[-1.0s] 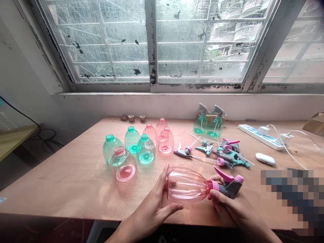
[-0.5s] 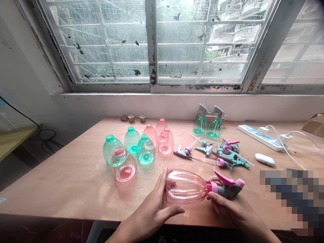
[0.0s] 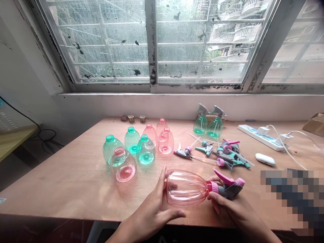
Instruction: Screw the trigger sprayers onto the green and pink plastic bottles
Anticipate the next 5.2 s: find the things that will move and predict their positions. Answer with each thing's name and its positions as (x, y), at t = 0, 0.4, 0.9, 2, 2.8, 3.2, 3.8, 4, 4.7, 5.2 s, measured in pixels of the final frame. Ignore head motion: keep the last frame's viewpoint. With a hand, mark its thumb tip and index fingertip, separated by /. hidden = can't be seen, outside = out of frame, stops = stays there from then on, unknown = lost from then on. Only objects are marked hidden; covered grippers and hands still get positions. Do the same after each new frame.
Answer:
left hand: (183, 217)/(166, 166) (180, 211)/(166, 166) (183, 213)/(168, 167) stops

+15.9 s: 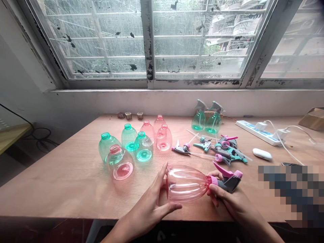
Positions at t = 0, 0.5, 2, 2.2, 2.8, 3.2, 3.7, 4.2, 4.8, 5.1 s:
left hand: (179, 206)/(166, 163) (178, 205)/(166, 162) (179, 206)/(169, 164) (179, 206)/(168, 164) (178, 206)/(168, 164) (176, 203)/(167, 163) (179, 202)/(166, 164) (178, 205)/(166, 163) (176, 200)/(166, 164) (178, 204)/(168, 164)

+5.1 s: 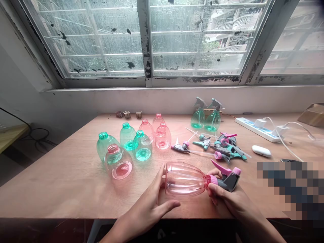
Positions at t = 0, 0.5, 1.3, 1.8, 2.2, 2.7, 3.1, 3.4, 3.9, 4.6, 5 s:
left hand: (177, 203)/(167, 163) (175, 194)/(166, 164) (177, 199)/(165, 161) (181, 206)/(167, 164) (173, 197)/(165, 162) (177, 203)/(165, 163) (180, 205)/(165, 164) (176, 202)/(164, 161) (177, 201)/(167, 162) (177, 201)/(166, 162) (179, 204)/(166, 163)
right hand: (209, 181)/(209, 180) (207, 182)/(205, 178) (207, 182)/(205, 178) (208, 182)/(204, 174) (209, 177)/(208, 177) (207, 182)/(205, 177) (207, 184)/(203, 177) (208, 181)/(206, 177) (209, 181)/(209, 181) (210, 181)/(211, 185) (208, 183)/(207, 181)

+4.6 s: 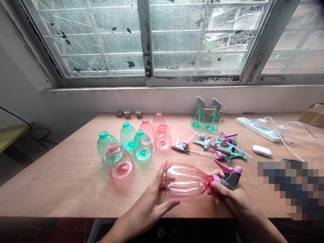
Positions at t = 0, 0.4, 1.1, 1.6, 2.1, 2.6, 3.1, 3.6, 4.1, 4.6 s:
left hand: (177, 201)/(166, 162) (179, 204)/(166, 163) (179, 203)/(167, 162) (181, 205)/(167, 162) (179, 205)/(164, 162) (177, 205)/(164, 161) (176, 203)/(165, 162) (177, 203)/(166, 163) (179, 205)/(166, 164) (180, 209)/(165, 162)
right hand: (210, 180)/(211, 184) (208, 182)/(207, 180) (208, 185)/(207, 182) (208, 185)/(205, 180) (208, 184)/(204, 180) (209, 184)/(207, 182) (209, 185)/(207, 184) (209, 184)/(208, 182) stops

